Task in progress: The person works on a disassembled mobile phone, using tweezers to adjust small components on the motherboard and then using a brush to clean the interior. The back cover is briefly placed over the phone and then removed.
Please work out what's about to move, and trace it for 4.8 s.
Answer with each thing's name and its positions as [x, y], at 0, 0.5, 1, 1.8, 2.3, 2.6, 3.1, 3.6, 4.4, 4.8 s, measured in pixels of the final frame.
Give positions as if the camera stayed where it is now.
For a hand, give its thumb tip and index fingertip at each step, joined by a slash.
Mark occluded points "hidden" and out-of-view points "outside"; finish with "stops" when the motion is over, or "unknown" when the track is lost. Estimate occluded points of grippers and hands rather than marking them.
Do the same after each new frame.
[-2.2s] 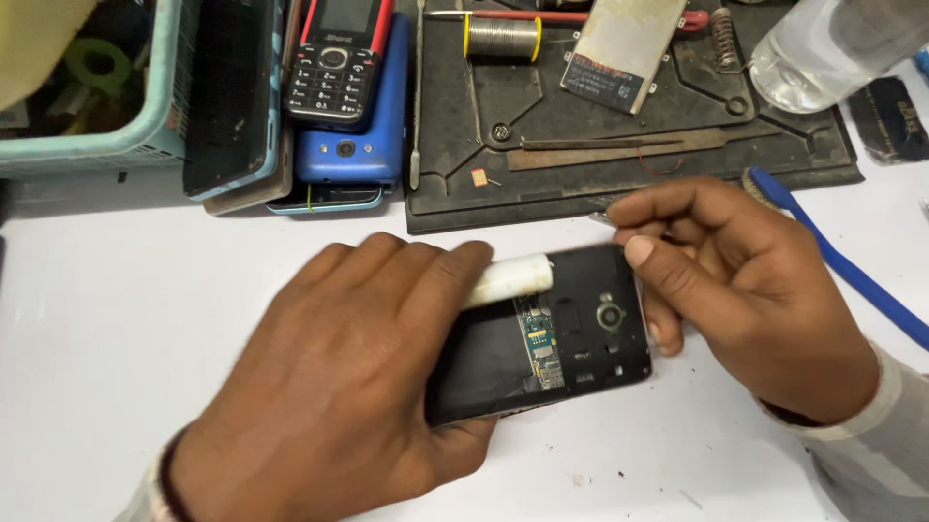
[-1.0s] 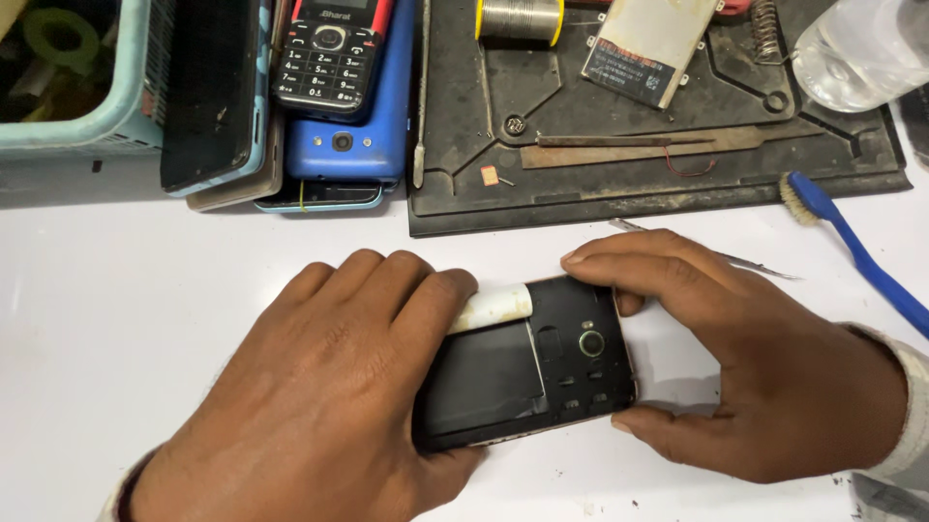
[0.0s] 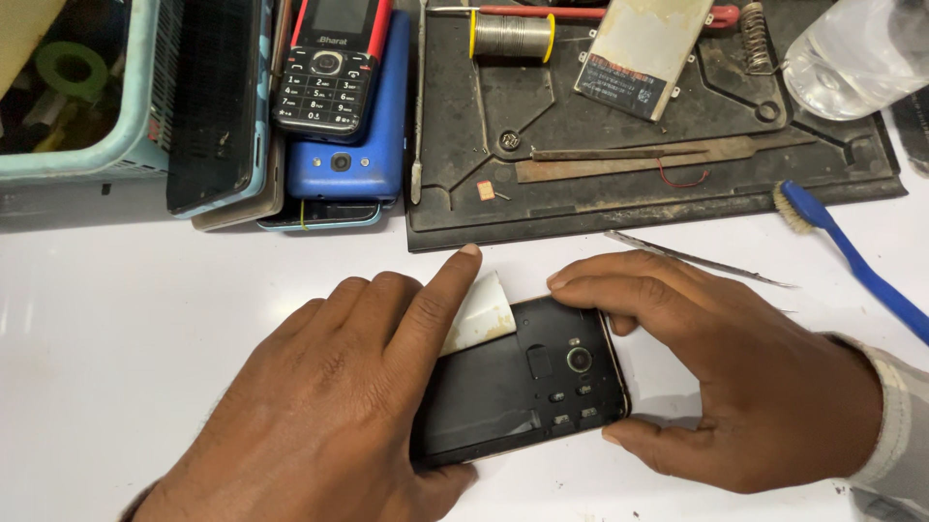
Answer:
black phone back cover with white label: [496, 381] [450, 302] [452, 301] [449, 305] [439, 303] [435, 303] [457, 340] [492, 380] stops
left hand: [442, 481]/[443, 261] [416, 413]/[346, 165] [406, 414]/[345, 175] [406, 417]/[356, 187] [405, 408]/[349, 169] [405, 403]/[351, 170] [415, 438]/[385, 199] [444, 472]/[448, 258] [451, 476]/[452, 264] [450, 479]/[453, 266]
right hand: [616, 439]/[567, 285] [675, 322]/[651, 230] [690, 351]/[615, 336] [699, 342]/[632, 331] [700, 351]/[630, 330] [705, 357]/[628, 346] [704, 342]/[637, 335] [712, 333]/[650, 312] [714, 385]/[658, 385] [678, 408]/[621, 402]

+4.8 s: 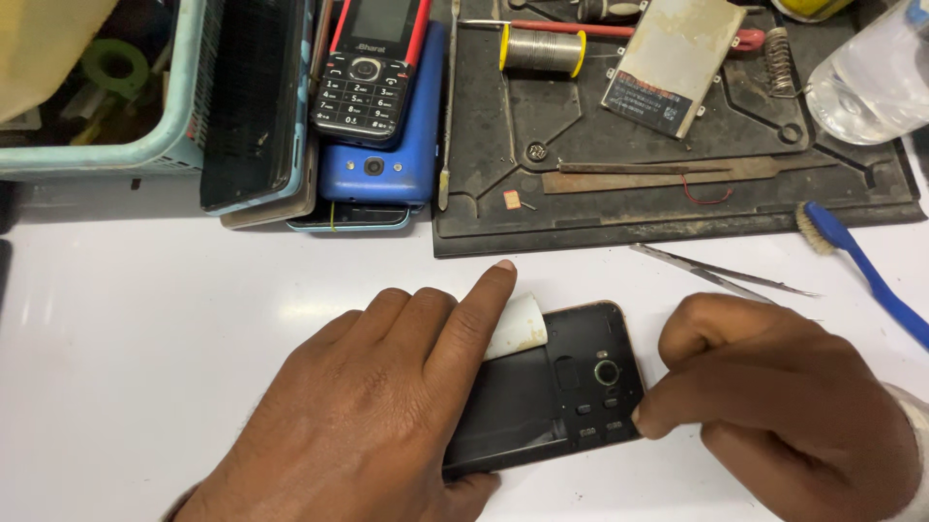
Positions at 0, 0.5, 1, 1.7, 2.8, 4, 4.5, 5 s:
black phone back cover with white label: [515, 391] [516, 390] [518, 389] [516, 388] [507, 366] [522, 391] [524, 391] [505, 330]
left hand: [473, 491]/[481, 276] [473, 487]/[481, 273] [478, 492]/[478, 275] [480, 495]/[479, 272] [464, 466]/[447, 237] [479, 494]/[483, 275] [488, 497]/[489, 275] [464, 441]/[427, 206]
right hand: [706, 427]/[650, 419] [758, 321]/[679, 258] [737, 374]/[655, 345] [726, 328]/[663, 271] [719, 324]/[702, 251] [717, 320]/[695, 248] [714, 321]/[688, 253] [763, 280]/[737, 222]

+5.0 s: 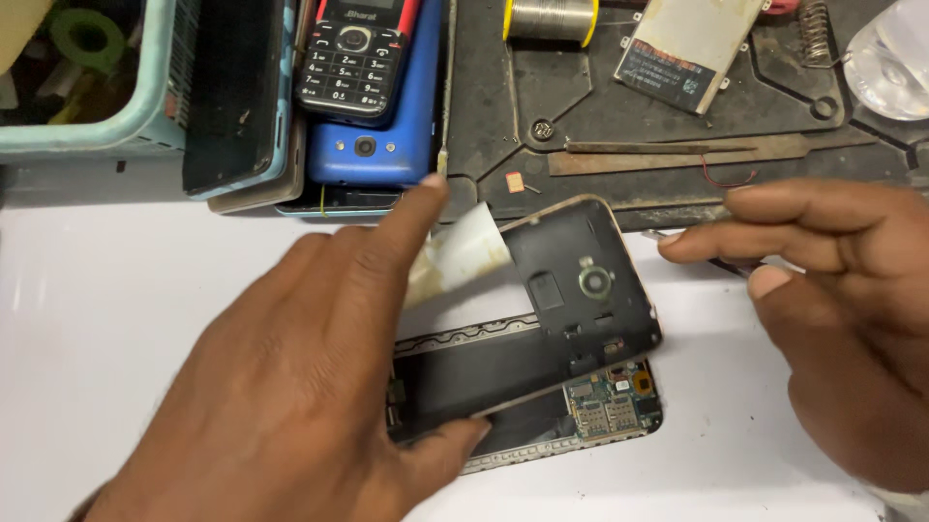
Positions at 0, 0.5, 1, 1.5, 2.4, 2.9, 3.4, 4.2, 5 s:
black phone back cover with white label: [501, 322] [466, 251] [459, 240] [461, 246] [460, 255] [511, 314] [491, 290] [487, 284] [486, 283]
left hand: [458, 437]/[416, 189] [445, 365]/[341, 116] [444, 355]/[333, 112] [441, 358]/[331, 115] [432, 361]/[345, 122] [465, 424]/[412, 176] [448, 407]/[382, 165] [443, 397]/[373, 163] [447, 393]/[375, 157]
right hand: [786, 269]/[759, 205] [784, 267]/[749, 214] [775, 272]/[743, 227] [769, 282]/[749, 230] [761, 287]/[730, 235] [767, 287]/[738, 236] [771, 289]/[739, 238] [734, 382]/[668, 381] [762, 307]/[701, 280]

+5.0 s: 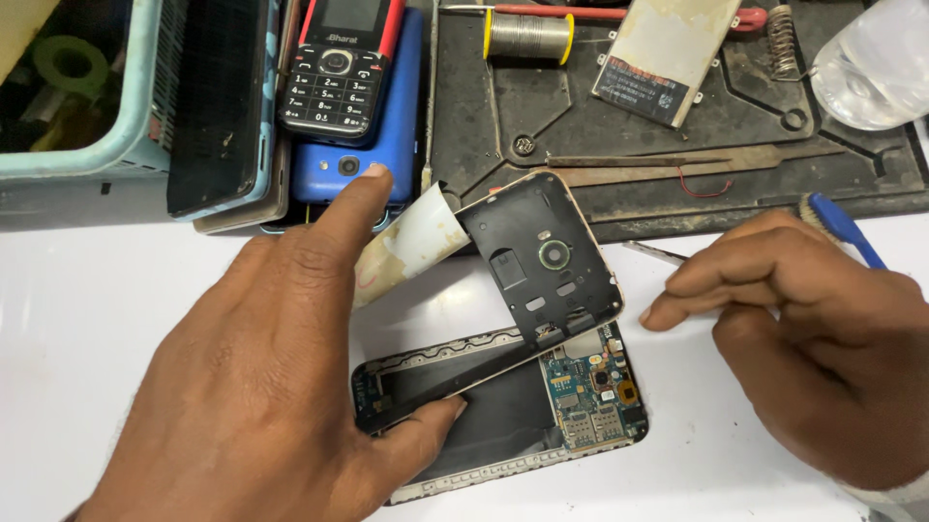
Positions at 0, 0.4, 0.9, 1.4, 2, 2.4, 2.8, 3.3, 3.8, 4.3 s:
black phone back cover with white label: [470, 299] [482, 329] [510, 307] [522, 335] [805, 52] [769, 80] [725, 101] stops
opened smartphone body with motherboard: [499, 409] [499, 409] [499, 409] [499, 409] [499, 409] [499, 409] [499, 409] [499, 410] [494, 413] [481, 412]
left hand: [435, 410]/[357, 178] [445, 443]/[390, 205] [468, 415]/[423, 185] [486, 439]/[441, 182] [306, 305]/[295, 217] [366, 355]/[363, 310] [388, 368]/[373, 313] [432, 476]/[417, 354] [420, 425]/[405, 353] [416, 395]/[400, 357]
right hand: [743, 316]/[683, 290] [756, 300]/[706, 267] [651, 375]/[651, 222] [644, 391]/[651, 198] [782, 173]/outside [736, 189]/[904, 123] [824, 148]/outside [800, 253]/[810, 221] [774, 282]/[783, 231] [811, 354]/[828, 314]

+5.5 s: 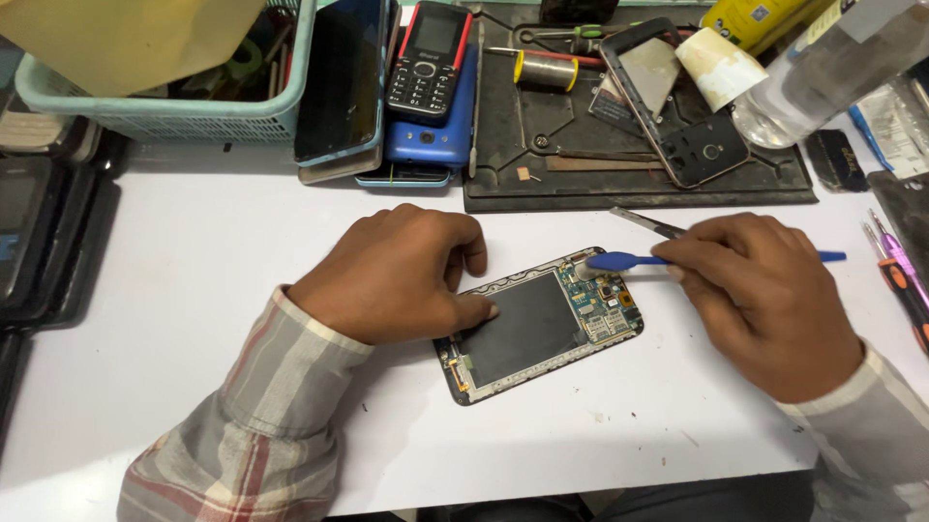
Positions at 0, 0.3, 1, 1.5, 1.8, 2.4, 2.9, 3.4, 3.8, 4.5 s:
blue toothbrush: [711, 260] [683, 251] [694, 301] [703, 335] [714, 356] [729, 348] [745, 350] [724, 342] [706, 346] [724, 350]
left hand: [480, 316]/[465, 275] [481, 315]/[466, 282] [491, 317]/[466, 294] [492, 320]/[470, 296] [506, 334]/[483, 289] [510, 341]/[490, 290] [515, 343]/[492, 292] [515, 344]/[489, 292] [509, 345]/[488, 293] [497, 344]/[476, 292]
right hand: [689, 276]/[670, 252] [658, 273]/[634, 246] [682, 323]/[644, 298] [694, 357]/[656, 326] [702, 385]/[664, 345] [718, 379]/[681, 341] [721, 374]/[693, 339] [707, 370]/[673, 343] [692, 371]/[662, 356] [721, 380]/[747, 354]

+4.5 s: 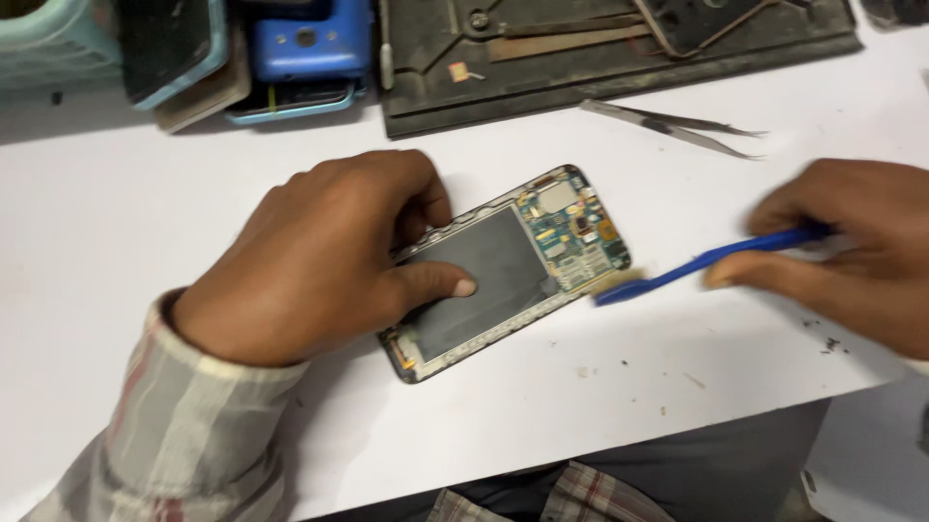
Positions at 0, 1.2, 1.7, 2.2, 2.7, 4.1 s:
opened smartphone body with motherboard: [499, 274] [499, 260] [498, 257] [531, 233] [535, 245] [534, 243]
blue toothbrush: [733, 254] [633, 295] [591, 321] [691, 340] [633, 385] [657, 410]
left hand: [455, 293]/[421, 232] [472, 277]/[448, 214] [476, 272]/[448, 208] [501, 252]/[442, 199] [511, 291]/[452, 225] [509, 290]/[450, 226]
right hand: [729, 286]/[760, 252] [594, 353]/[614, 312] [580, 396]/[553, 343] [683, 388]/[687, 352] [657, 418]/[669, 408] [678, 428]/[690, 411]

